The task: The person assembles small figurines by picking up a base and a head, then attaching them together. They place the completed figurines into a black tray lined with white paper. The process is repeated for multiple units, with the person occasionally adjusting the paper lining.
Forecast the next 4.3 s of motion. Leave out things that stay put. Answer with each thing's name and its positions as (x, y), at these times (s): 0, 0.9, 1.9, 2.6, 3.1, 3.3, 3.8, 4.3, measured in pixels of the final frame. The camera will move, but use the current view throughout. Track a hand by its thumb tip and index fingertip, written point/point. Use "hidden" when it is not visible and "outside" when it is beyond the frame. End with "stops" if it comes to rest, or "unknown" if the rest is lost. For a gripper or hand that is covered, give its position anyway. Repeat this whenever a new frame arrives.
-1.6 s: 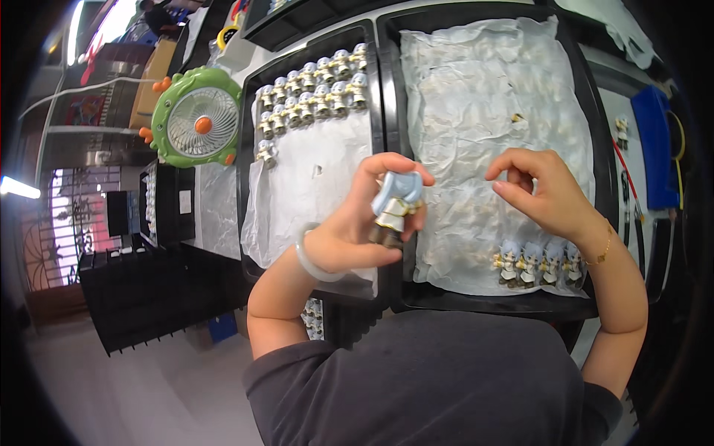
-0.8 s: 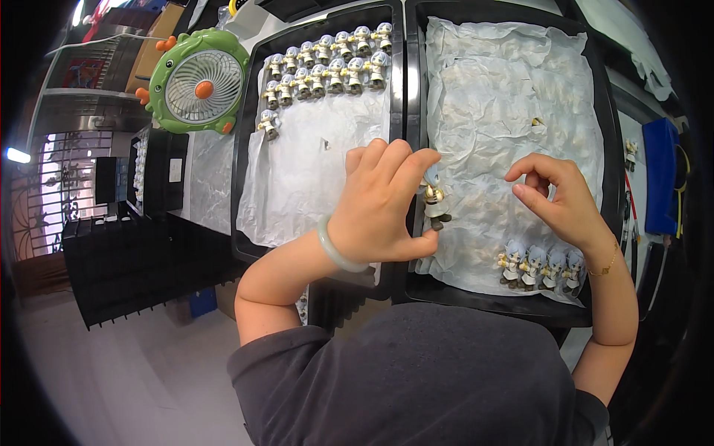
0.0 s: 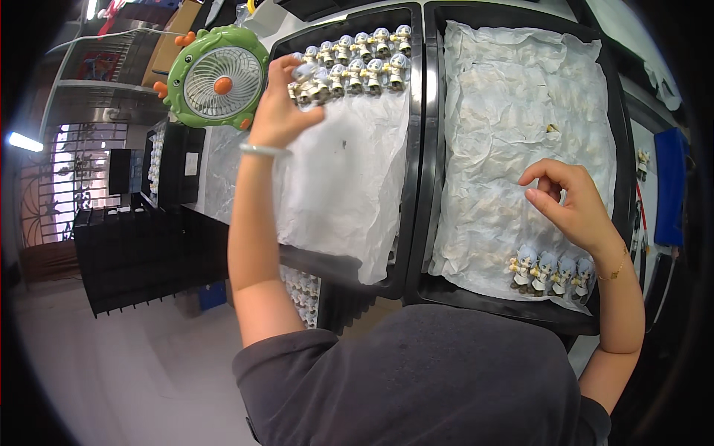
blue-haired figurine: (303, 83) (303, 119) stops
blue-haired figurine: (523, 269) (529, 270) (481, 225) (473, 230) (302, 65) (311, 118) stops
blue-haired figurine: (543, 273) (543, 273) (543, 273) (543, 273) (543, 273) (543, 273) (543, 273) (524, 216)
thin white pick: (517, 186) (526, 146) (520, 177) (520, 182) (519, 183) (519, 181) (527, 142) (523, 144)
left hand: (323, 107)/(302, 65) (519, 270)/(525, 247) (451, 276)/(492, 173) (472, 264)/(470, 194) (330, 87)/(290, 38) (314, 133)/(310, 97) (446, 179)/(474, 152) (515, 210)/(529, 183)
right hand: (531, 195)/(529, 187) (540, 162)/(535, 153) (534, 191)/(531, 180) (534, 193)/(529, 182) (534, 194)/(531, 186) (533, 191)/(529, 183) (540, 157)/(535, 147) (537, 158)/(533, 153)

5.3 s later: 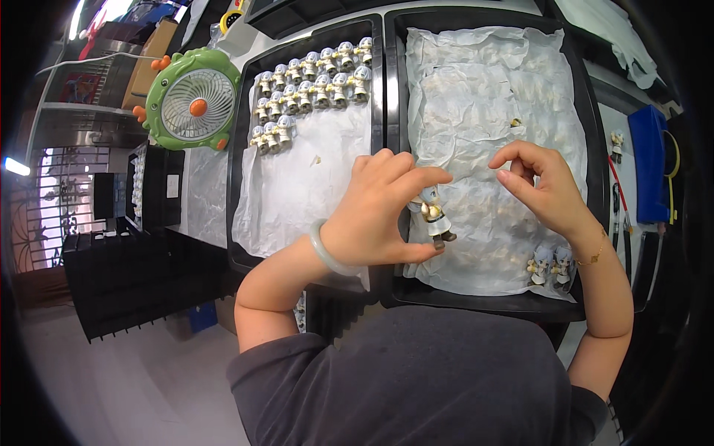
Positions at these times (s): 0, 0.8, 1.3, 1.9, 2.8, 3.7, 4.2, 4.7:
blue-haired figurine: (434, 215) (298, 132) (292, 129) (299, 127) stops
blue-haired figurine: (540, 265) (540, 265) (540, 265) (540, 265) (540, 265) (543, 262) (545, 260) (471, 187)
thin white pick: (486, 168) (482, 174) hidden hidden hidden hidden hidden (504, 120)
left hand: (423, 247)/(444, 180) (301, 151)/(297, 112) (282, 147)/(288, 107) (289, 149)/(291, 111) (284, 148)/(289, 110) (294, 135)/(302, 106) (531, 267)/(528, 241) (457, 176)/(475, 144)
right hand: (502, 177)/(498, 170) (496, 182)/(494, 176) (483, 168)/(483, 161) (519, 134)/(498, 47) (471, 178)/(469, 169) (487, 134)/(486, 119) (513, 117)/(510, 110) (512, 129)/(508, 120)

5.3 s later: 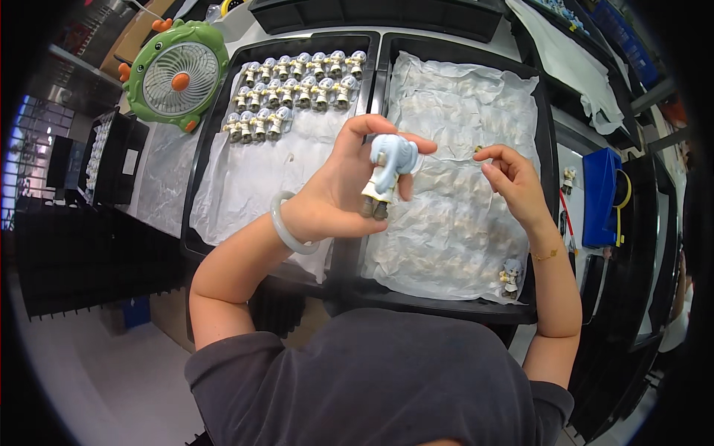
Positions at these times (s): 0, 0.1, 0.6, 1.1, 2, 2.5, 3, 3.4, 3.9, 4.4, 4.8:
blue-haired figurine: (386, 175) (396, 190) (403, 211) (285, 103) (299, 124) stops
blue-haired figurine: (510, 277) (510, 277) (510, 277) (510, 277) (510, 277) (474, 199) (409, 199) (411, 198) (308, 117) (314, 122) (319, 126)
thin white pick: (470, 159) (467, 161) (471, 160) (466, 161) (493, 125) (489, 132) (470, 156) (469, 160) (467, 159) (443, 175) (512, 184)
left hand: (383, 230)/(398, 123) (384, 232)/(408, 144) (394, 240)/(405, 174) (293, 125)/(287, 82) (489, 271)/(508, 246) (473, 192)/(482, 168) (404, 247)/(428, 153) (399, 223)/(419, 165) (304, 136)/(311, 97) (349, 144)/(371, 107) (399, 177)/(393, 163)
right hand: (482, 168)/(476, 160) (481, 169)/(474, 161) (483, 167)/(477, 161) (479, 169)/(473, 163) (501, 129)/(494, 126) (499, 135)/(491, 134) (483, 160)/(478, 159) (481, 163)/(477, 163) (479, 165)/(475, 163) (455, 183)/(455, 175) (521, 203)/(521, 191)

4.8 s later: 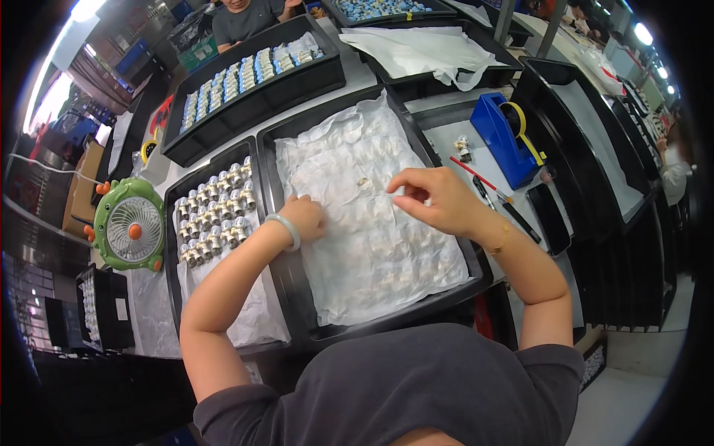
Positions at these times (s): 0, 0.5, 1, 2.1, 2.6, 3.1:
white tissue paper sheet: (366, 212) (398, 216) (407, 272) (418, 52) (414, 57) (414, 57)
left hand: (322, 238)/(313, 230) (344, 253)/(334, 248) (305, 227)/(301, 229) (290, 256)/(289, 240) stops
right hand: (400, 203)/(396, 194) (401, 232)/(380, 188) (377, 204)/(366, 213) (423, 59)/(429, 50) (457, 140)/(460, 123) (485, 152)/(488, 149)

